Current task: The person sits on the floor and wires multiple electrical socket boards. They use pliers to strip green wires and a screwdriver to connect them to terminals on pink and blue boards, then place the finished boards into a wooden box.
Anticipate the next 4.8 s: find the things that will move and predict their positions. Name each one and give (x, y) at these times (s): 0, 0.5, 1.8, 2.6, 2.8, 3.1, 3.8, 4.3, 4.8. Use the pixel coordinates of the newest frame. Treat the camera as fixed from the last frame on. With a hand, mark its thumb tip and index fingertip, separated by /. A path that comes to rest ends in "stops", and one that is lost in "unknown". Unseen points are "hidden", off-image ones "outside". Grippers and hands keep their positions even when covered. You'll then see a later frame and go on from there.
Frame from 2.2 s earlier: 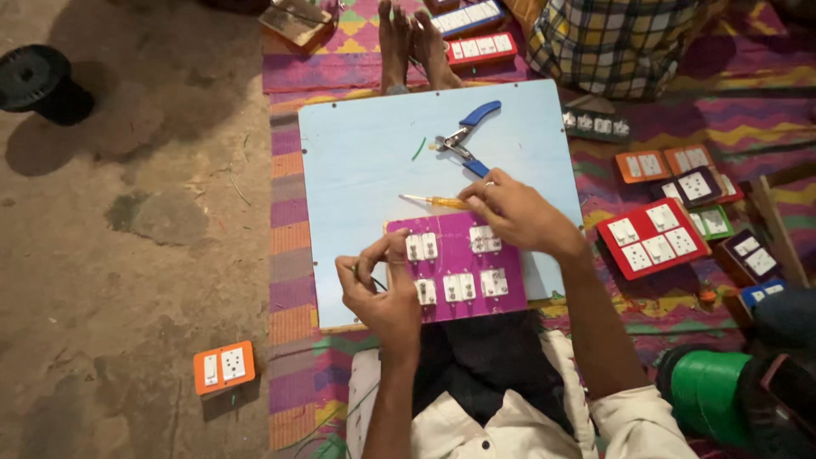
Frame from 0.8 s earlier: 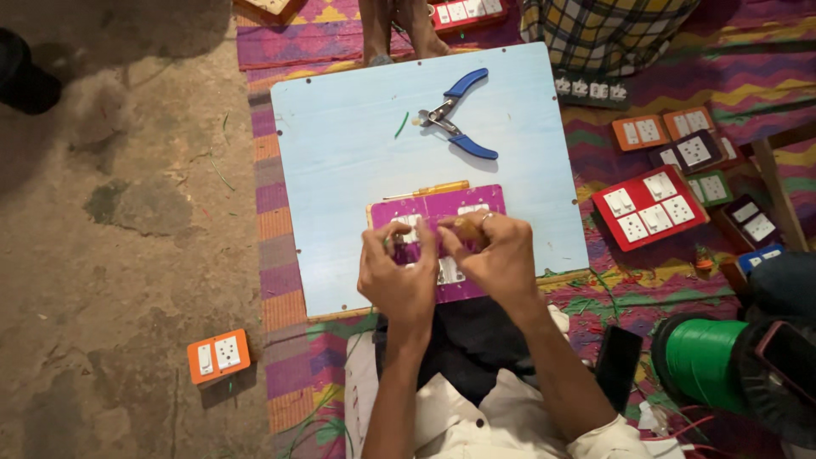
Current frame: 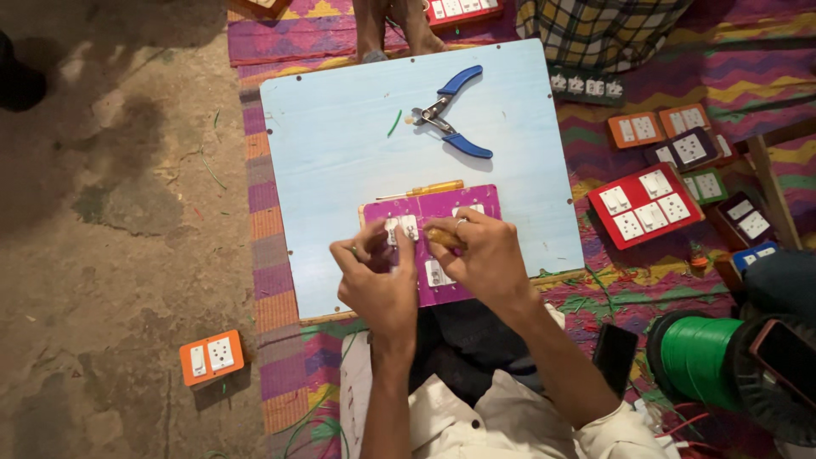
yellow screwdriver: (442, 237) (438, 234) (450, 186) (453, 199) (453, 203) (454, 208) (426, 239) (413, 238) (401, 236)
long green wire: (353, 339) (352, 327) (361, 311) (365, 326) (368, 313) (367, 310) (367, 316) (362, 317) (366, 308)
left hand: (399, 227)/(374, 243) (406, 236)/(391, 224) (409, 235)/(390, 223) (411, 230)/(389, 238) (403, 250)/(388, 237) (405, 235)/(388, 235) (409, 235)/(392, 239) (413, 245)/(397, 234) (408, 258)/(392, 234)
right hand: (433, 240)/(430, 219) (436, 243)/(425, 220) (438, 200)/(438, 165) (404, 227)/(400, 203) (398, 242)/(385, 210) (392, 232)/(382, 196) (407, 228)/(388, 202) (406, 239)/(399, 209) (394, 245)/(382, 215)

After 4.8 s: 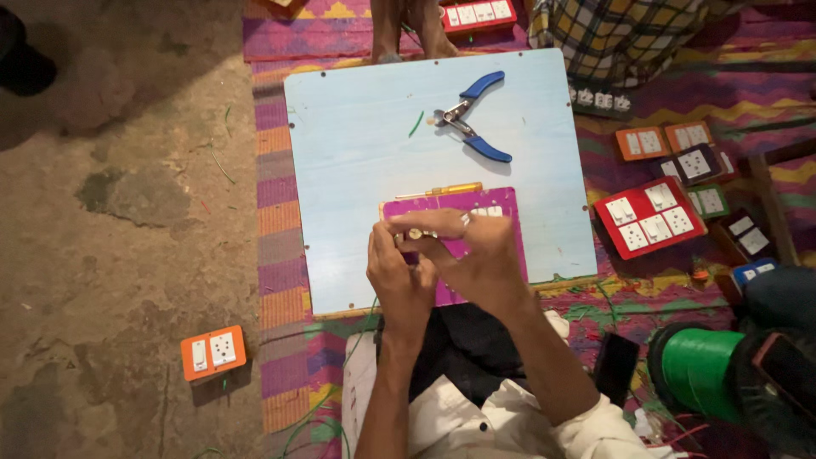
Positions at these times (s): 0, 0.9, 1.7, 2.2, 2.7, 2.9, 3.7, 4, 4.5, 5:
yellow screwdriver: (416, 235) (450, 217) (512, 218) (511, 219) (514, 220) (514, 219) (510, 222) (506, 227) (509, 223) (442, 188)
long green wire: (374, 306) (374, 303) (392, 289) (394, 286) (395, 287) (394, 285) (391, 290) (391, 287) (392, 282) (395, 356)
left hand: (417, 258)/(402, 234) (435, 229)/(416, 227) (465, 261)/(473, 223) (463, 259)/(469, 220) (461, 243)/(465, 219) (469, 238)/(471, 222) (488, 233)/(481, 220) (487, 233)/(478, 221) (489, 231)/(477, 217) (468, 296)/(464, 278)
right hand: (407, 243)/(398, 213) (451, 210)/(448, 190) (518, 214)/(526, 193) (518, 221)/(522, 201) (518, 217)/(517, 200) (520, 218)/(516, 203) (523, 214)/(517, 201) (507, 226)/(513, 198) (504, 222)/(519, 196) (441, 159)/(442, 127)

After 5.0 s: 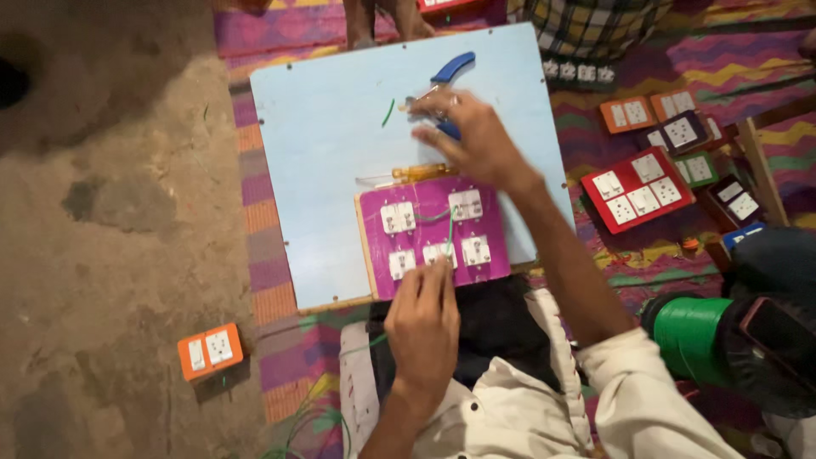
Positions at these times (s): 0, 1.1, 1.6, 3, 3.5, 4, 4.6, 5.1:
blue-handled pliers: (439, 98) (461, 317) (486, 316) (519, 231) (517, 242) (513, 240) (522, 236) (433, 101)
long green wire: (379, 339) (360, 358) (357, 369) (390, 356) (387, 360) (397, 341) (399, 332) (387, 336)
short green wire piece: hidden hidden (451, 244) (482, 216) (483, 222) (472, 219) (460, 225) (457, 204)
left hand: (450, 275)/(444, 257) (438, 296)/(429, 287) (450, 313)/(443, 298) (480, 219)/(456, 222) (488, 233)/(466, 228) (489, 220)/(455, 237) (492, 219)/(459, 233) (461, 211)/(444, 229)
right hand: (417, 139)/(416, 106) (455, 330)/(455, 317) (473, 324)/(479, 290) (514, 252)/(512, 205) (514, 256)/(518, 231) (510, 263)/(502, 246) (514, 264)/(501, 231) (484, 198)/(451, 180)

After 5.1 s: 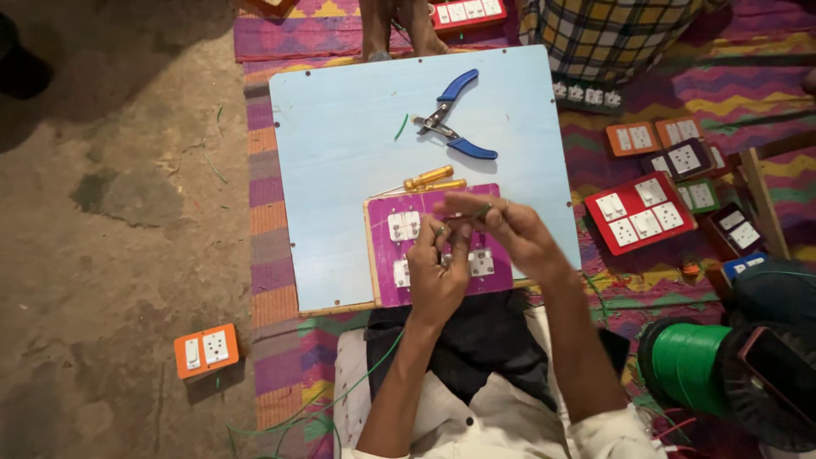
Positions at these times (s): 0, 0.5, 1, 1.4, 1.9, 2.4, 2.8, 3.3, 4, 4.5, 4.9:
yellow screwdriver: (422, 180) (422, 180) (422, 180) (422, 180) (422, 180) (414, 179) (461, 181) (439, 185) (503, 203) (624, 246) (667, 259)
yellow screwdriver with pale shaft: (436, 186) (436, 186) (436, 186) (436, 186) (436, 186) (436, 186) (436, 178) (435, 169) (497, 196) (629, 237) (670, 248)
long green wire: (390, 348) (397, 346) (396, 348) (397, 351) (400, 340) (371, 366) (364, 372) (374, 368) (378, 364) (386, 367) (384, 371)
short green wire piece: (464, 219) (473, 224) (475, 224) (468, 225) (459, 224) (449, 235) stops
left hand: (468, 226)/(451, 243) (480, 226)/(458, 246) (484, 229)/(464, 245) (480, 229)/(465, 240) (494, 238)/(454, 248) (421, 252)/(401, 274) (431, 277)/(410, 266) (437, 274)/(425, 269) (440, 271)/(427, 285) stops
right hand: (492, 215)/(459, 195) (496, 194)/(513, 182) (493, 199)/(519, 208) (493, 224)/(488, 213) (557, 172)/(562, 172) (417, 174)/(417, 167) (468, 182)/(478, 160) (459, 170)/(464, 159) (526, 206)/(527, 189) (649, 250)/(649, 240) (693, 265)/(695, 257)

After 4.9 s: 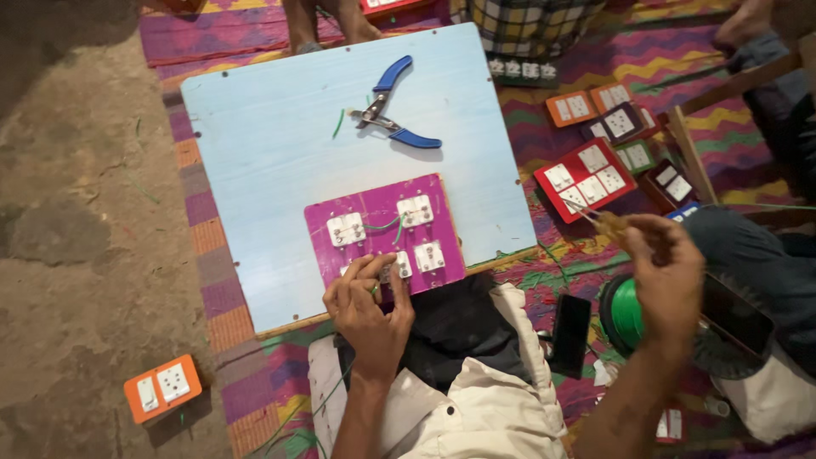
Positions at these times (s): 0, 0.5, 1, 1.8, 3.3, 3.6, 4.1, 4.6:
yellow screwdriver: (608, 227) (458, 223) (462, 240) (468, 249) (472, 234) (471, 233) (474, 232) (470, 224)
long green wire: (344, 376) (330, 370) (322, 377) (353, 362) (347, 372) (341, 360) (346, 370) (350, 372)
short green wire piece: (399, 229) (399, 229) (418, 228) (425, 228) stops
left hand: (396, 266)/(382, 277) (405, 257)/(374, 244) (402, 273)/(390, 262) (423, 261)/(407, 251) (399, 262)/(371, 263) (404, 269)/(378, 271) (425, 263)/(412, 251) (423, 263)/(409, 250)
right hand: (631, 230)/(632, 223) (456, 241)/(441, 222) (420, 252)/(420, 233) (435, 247)/(437, 222) (434, 249)/(434, 220) (434, 249)/(433, 217) (437, 247)/(435, 211) (431, 251)/(428, 215)

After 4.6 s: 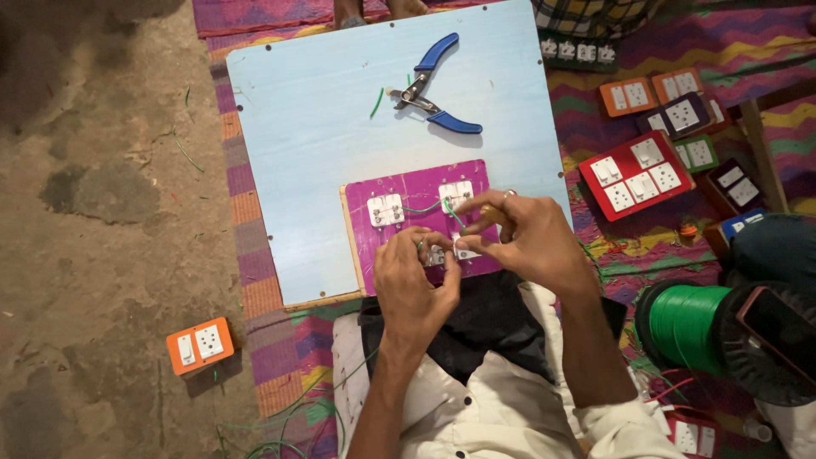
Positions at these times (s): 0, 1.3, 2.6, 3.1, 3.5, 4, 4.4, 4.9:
yellow screwdriver: (504, 217) (508, 204) (469, 265) (458, 263) (443, 255) (438, 271) (436, 261) (467, 256)
long green wire: (369, 357) (349, 365) (354, 361) (340, 364) (350, 356) (353, 357) (354, 347) (359, 344)
left hand: (451, 253)/(437, 239) (433, 258)/(421, 250) (449, 263)/(426, 248) (448, 275)/(412, 258) (423, 260)/(404, 254) (425, 271)/(406, 256) (429, 266)/(409, 249) (430, 265)/(406, 251)
right hand: (460, 242)/(459, 205) (502, 213)/(521, 170) (437, 268)/(447, 250) (444, 272)/(477, 245) (432, 260)/(457, 230) (435, 271)/(428, 251) (424, 275)/(420, 264) (435, 275)/(409, 258)

